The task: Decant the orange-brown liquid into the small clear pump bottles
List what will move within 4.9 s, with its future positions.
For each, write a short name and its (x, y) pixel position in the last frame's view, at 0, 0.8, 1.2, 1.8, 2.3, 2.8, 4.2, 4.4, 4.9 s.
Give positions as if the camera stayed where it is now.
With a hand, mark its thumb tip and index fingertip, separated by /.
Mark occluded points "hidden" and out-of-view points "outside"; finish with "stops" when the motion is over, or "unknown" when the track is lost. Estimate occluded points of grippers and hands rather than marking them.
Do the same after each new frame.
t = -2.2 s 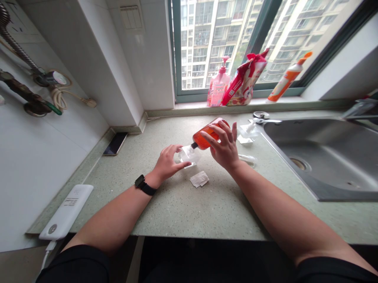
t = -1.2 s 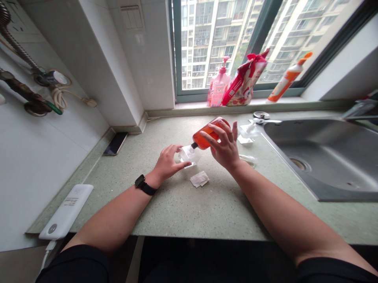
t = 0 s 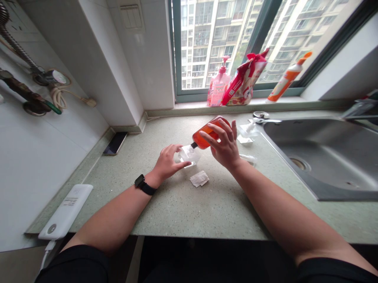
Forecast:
orange-brown bottle with black neck: (209, 132) (209, 132) (209, 132) (209, 132) (208, 132) (207, 132) (204, 133) stops
right hand: (212, 139)/(199, 133) (211, 140)/(198, 133) (211, 139)/(198, 133) (210, 139)/(197, 133) (211, 139)/(196, 134) (212, 140)/(195, 135) (209, 139)/(189, 138) (208, 139)/(189, 139) (206, 140)/(185, 140)

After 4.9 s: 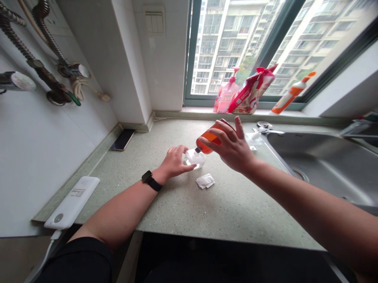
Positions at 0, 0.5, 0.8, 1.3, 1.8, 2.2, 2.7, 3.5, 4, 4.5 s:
orange-brown bottle with black neck: (213, 137) (211, 138) (210, 138) (210, 138) (210, 138) (211, 139) (213, 142) (219, 144) (240, 135) (236, 140)
right hand: (215, 144)/(198, 142) (213, 144)/(195, 142) (212, 143)/(195, 142) (212, 143)/(195, 142) (211, 143)/(196, 142) (214, 145)/(197, 140) (218, 147)/(202, 137) (218, 151)/(222, 132) (234, 139)/(243, 130) (230, 143)/(239, 136)

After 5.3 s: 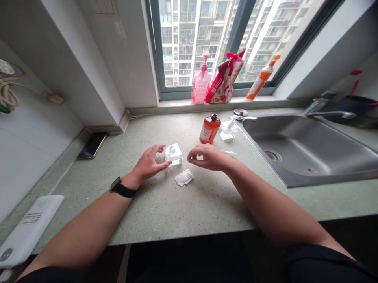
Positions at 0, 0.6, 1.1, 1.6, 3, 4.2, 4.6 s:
folded white tissue: (184, 178) (184, 178) (185, 170) (189, 155) (184, 156) (182, 151) (187, 152)
left hand: (171, 162)/(166, 148) (171, 163)/(166, 147) (172, 164)/(167, 149) (173, 166)/(169, 151) (174, 170)/(172, 151) (174, 168)/(169, 152) (174, 165)/(167, 152)
right hand: (190, 161)/(188, 163) (188, 176)/(184, 173) (188, 171)/(187, 169) (191, 146)/(190, 146) (179, 161)/(171, 155) (186, 155)/(177, 152) (190, 152)/(183, 154)

